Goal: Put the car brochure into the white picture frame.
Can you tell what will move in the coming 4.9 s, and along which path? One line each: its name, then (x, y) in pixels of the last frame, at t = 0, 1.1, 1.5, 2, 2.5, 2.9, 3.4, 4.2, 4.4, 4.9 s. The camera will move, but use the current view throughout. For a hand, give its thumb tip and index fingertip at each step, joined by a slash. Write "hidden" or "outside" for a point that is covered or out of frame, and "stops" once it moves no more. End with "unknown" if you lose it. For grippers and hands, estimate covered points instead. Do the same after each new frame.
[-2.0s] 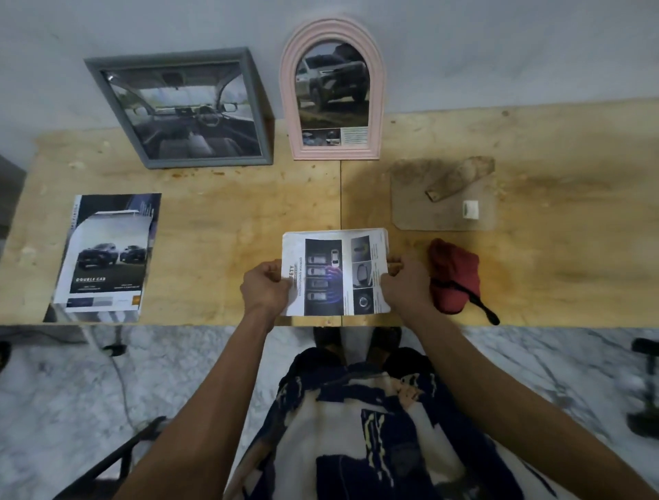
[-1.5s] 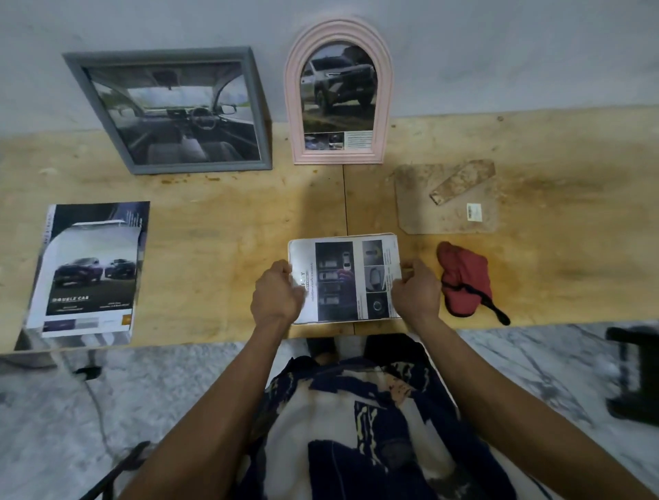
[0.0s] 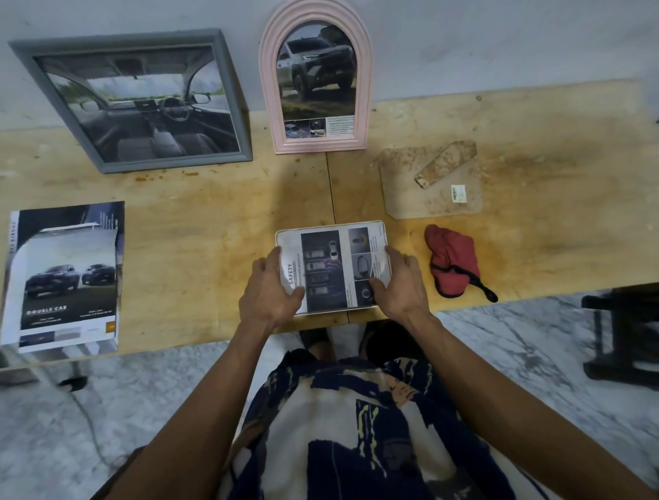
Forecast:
car brochure page: (333, 269) (317, 282) (317, 282) (317, 282) (317, 282) (317, 282) hidden hidden hidden hidden
brown frame backing board: (430, 181) (433, 178) (426, 181) (356, 259) (368, 262) (360, 264) (336, 267) stops
left hand: (304, 286)/(278, 249) (409, 178)/(395, 181) (397, 190)/(373, 183) (319, 274)/(300, 264) (279, 280)/(278, 275) (276, 284)/(284, 274) (280, 277)/(282, 272) (327, 290)/(303, 245) (327, 293)/(303, 246) (298, 308)/(298, 247)
right hand: (374, 277)/(387, 245) (473, 174)/(481, 171) (466, 158)/(477, 170) (374, 243)/(403, 228) (383, 244)/(416, 230) (378, 248)/(409, 236) (353, 254)/(385, 243) (352, 270)/(363, 238) (352, 273)/(362, 240) (371, 296)/(368, 241)

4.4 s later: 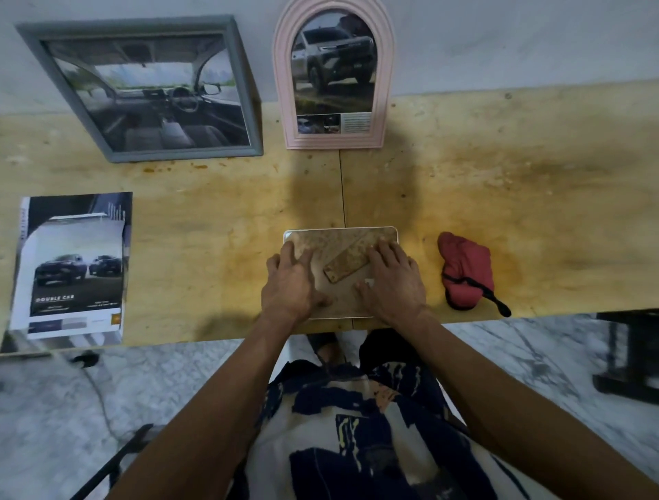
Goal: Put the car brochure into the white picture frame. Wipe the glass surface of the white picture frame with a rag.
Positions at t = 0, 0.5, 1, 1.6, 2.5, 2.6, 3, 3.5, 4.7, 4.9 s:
car brochure page: hidden hidden hidden hidden (346, 229) (348, 238) (346, 253) (343, 259) stops
white picture frame: (341, 272) (341, 272) (341, 272) (341, 274) (346, 230) (348, 238) (346, 253) (343, 260) stops
red rag with black strap: (466, 270) (466, 270) (466, 270) (466, 270) (466, 270) (466, 270) (466, 270) (466, 270) (439, 246) (408, 244)
left hand: (331, 299)/(309, 249) (301, 312)/(305, 249) (302, 313)/(288, 253) (295, 293)/(287, 282) (293, 241)/(282, 228) (298, 252)/(290, 235) (303, 268)/(296, 247) (310, 283)/(307, 260) (305, 294)/(310, 261) (305, 293)/(313, 265)
right hand: (359, 279)/(372, 245) (377, 303)/(378, 246) (379, 299)/(379, 247) (360, 310)/(378, 268) (407, 230)/(406, 211) (408, 238)/(403, 223) (396, 258)/(386, 251) (388, 271)/(378, 263) (451, 258)/(444, 235) (410, 229)/(397, 235)

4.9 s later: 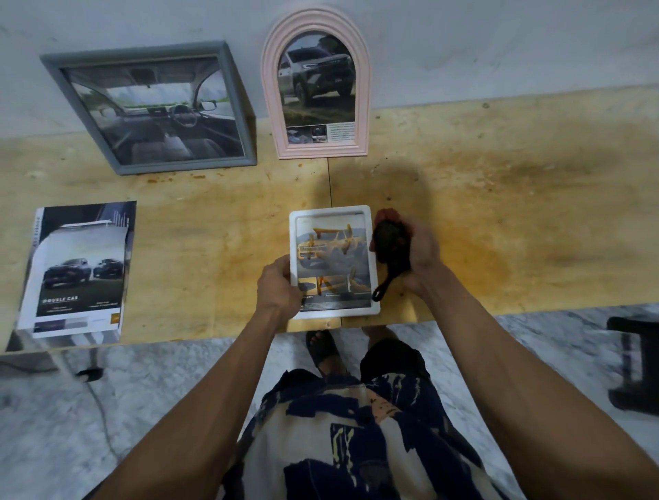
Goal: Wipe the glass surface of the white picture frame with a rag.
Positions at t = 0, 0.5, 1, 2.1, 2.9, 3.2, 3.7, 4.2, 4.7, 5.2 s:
red rag with black strap: (390, 239) (355, 223) (345, 219) (308, 278) (321, 251) (318, 294) (343, 235) (326, 281) (343, 223) (306, 227)
left hand: (294, 290)/(302, 263) (295, 258)/(288, 235) (294, 259)/(288, 235) (290, 259)/(285, 235) stops
right hand: (391, 224)/(380, 231) (362, 227)/(363, 203) (348, 239)/(346, 218) (322, 295)/(309, 285) (343, 269)/(330, 251) (340, 302)/(326, 295) (345, 245)/(350, 241) (340, 279)/(329, 273) (342, 235)/(345, 226) (310, 237)/(308, 228)

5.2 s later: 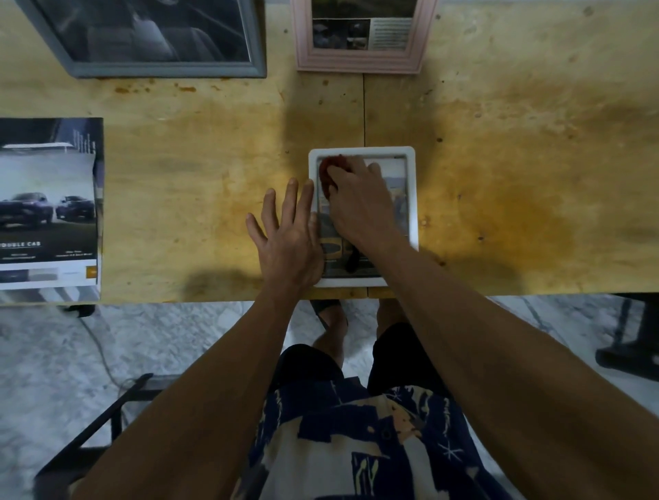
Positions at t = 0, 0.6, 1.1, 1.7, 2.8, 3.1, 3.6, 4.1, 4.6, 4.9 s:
car brochure page: (364, 216) (364, 216) (364, 216) (364, 216) (364, 216) (364, 216) (364, 216) (364, 216) (371, 208) (443, 152)
white picture frame: (364, 216) (364, 216) (364, 216) (364, 216) (364, 216) (364, 216) (364, 216) (364, 216) (371, 207) (444, 152)
red rag with black strap: (334, 172) (393, 185) (332, 219) (331, 258) (484, 212) (486, 219) (504, 240) (498, 249) stops
left hand: (308, 215)/(302, 185) (308, 213)/(303, 183) (311, 211)/(305, 182) (313, 210)/(307, 183) (316, 209)/(308, 183) (317, 209)/(308, 181) (318, 212)/(302, 180) (309, 233)/(306, 225) (324, 218)/(315, 213) (388, 163)/(385, 140)
right hand: (336, 186)/(333, 173) (393, 204)/(397, 191) (326, 241)/(328, 220) (343, 267)/(328, 259) (510, 235)/(501, 217) (487, 260)/(501, 232) (483, 246)/(497, 219) (419, 237)/(409, 229) (424, 220)/(424, 213) (523, 168)/(522, 151)

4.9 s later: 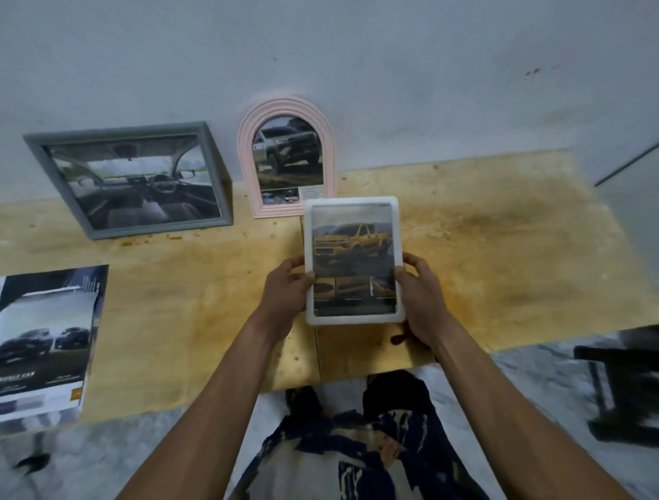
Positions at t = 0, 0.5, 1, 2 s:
car brochure page: (353, 261) (407, 174) (395, 154) (392, 157)
white picture frame: (353, 261) (407, 173) (395, 153) (392, 156)
left hand: (312, 273)/(310, 259) (377, 193)/(374, 181) (368, 167)/(363, 159) (366, 171)/(361, 159)
right hand: (398, 266)/(398, 255) (457, 176)/(452, 164) (438, 162)/(435, 152) (434, 164)/(431, 152)

